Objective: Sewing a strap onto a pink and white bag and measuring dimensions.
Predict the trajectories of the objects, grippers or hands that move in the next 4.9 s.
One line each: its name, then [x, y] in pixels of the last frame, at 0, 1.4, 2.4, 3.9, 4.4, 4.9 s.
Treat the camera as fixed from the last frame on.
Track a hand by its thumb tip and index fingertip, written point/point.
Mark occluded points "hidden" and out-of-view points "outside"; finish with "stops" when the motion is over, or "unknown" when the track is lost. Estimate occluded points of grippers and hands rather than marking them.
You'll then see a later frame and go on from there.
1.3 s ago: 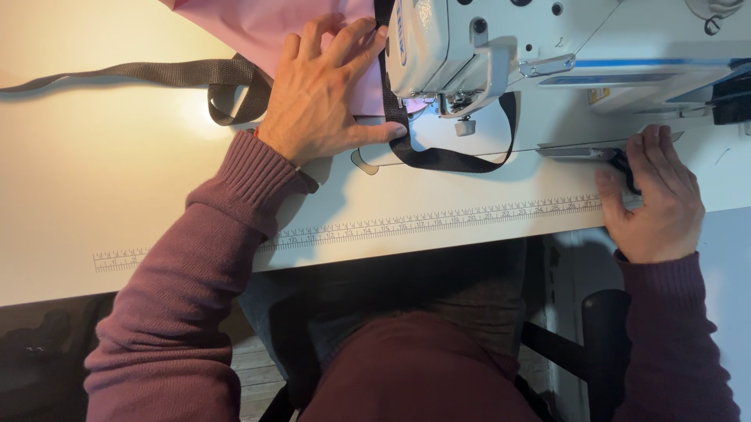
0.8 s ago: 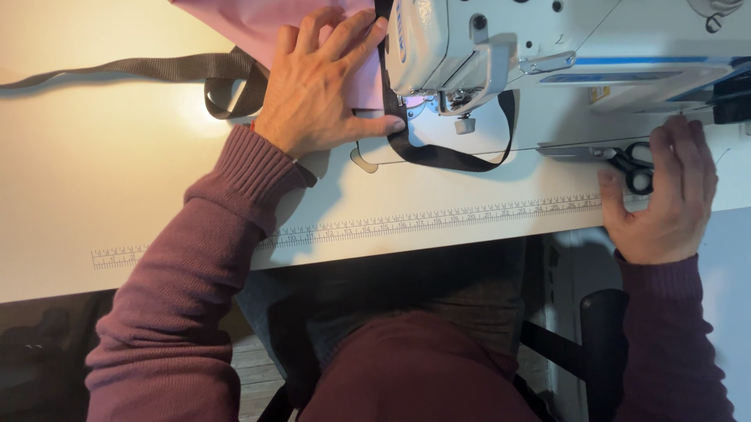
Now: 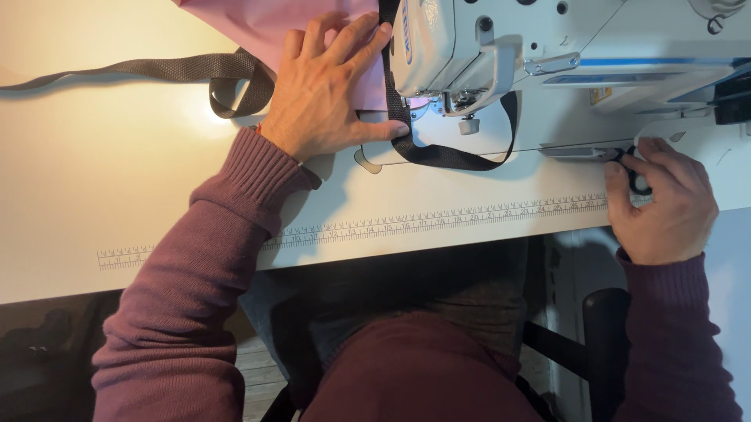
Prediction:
pink and white bag: [268, 23] outside [271, 2] outside [208, 63] [219, 130]
black webbing strap: [402, 142] [404, 137] [405, 140] [425, 136] [420, 120] [431, 122]
left hand: [401, 133]/[378, 27] [402, 132]/[382, 20] [405, 133]/[380, 20] [303, 100]/[321, 78] [322, 194]/[347, 154] [387, 233]/[392, 199]
right hand: [618, 171]/[631, 170] [669, 167]/[683, 150] [630, 169]/[657, 146] [454, 174]/[459, 141] [511, 126]/[506, 101] [457, 159]/[452, 129]

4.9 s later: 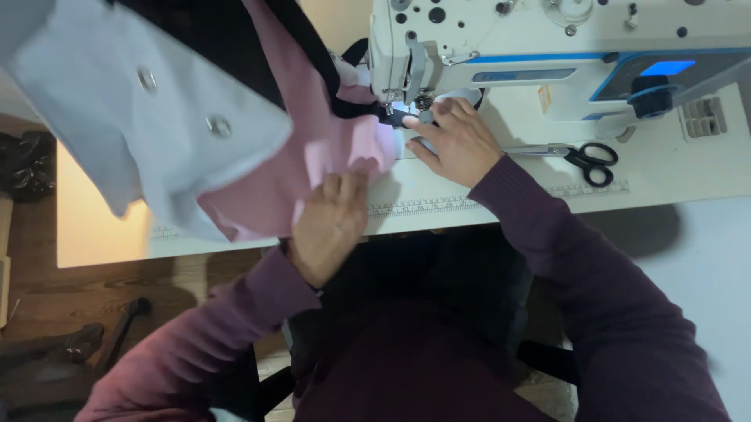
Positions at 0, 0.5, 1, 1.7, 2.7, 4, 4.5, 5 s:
pink and white bag: [211, 111] [191, 167] [201, 149] [200, 138] [195, 135] [195, 138] [189, 138] [195, 137]
black webbing strap: [387, 116] [362, 127] [367, 118] [365, 109] [362, 107] stops
left hand: [348, 203]/[351, 174] [367, 206]/[357, 197] [381, 145]/[381, 107] [389, 137]/[380, 99] [387, 134]/[375, 93] stops
right hand: [411, 146]/[406, 122] [387, 192]/[380, 163] [380, 208]/[385, 156] [375, 214]/[389, 160] [449, 179]/[461, 143] [550, 165]/[588, 125] [550, 159]/[594, 122] [546, 160]/[592, 129]

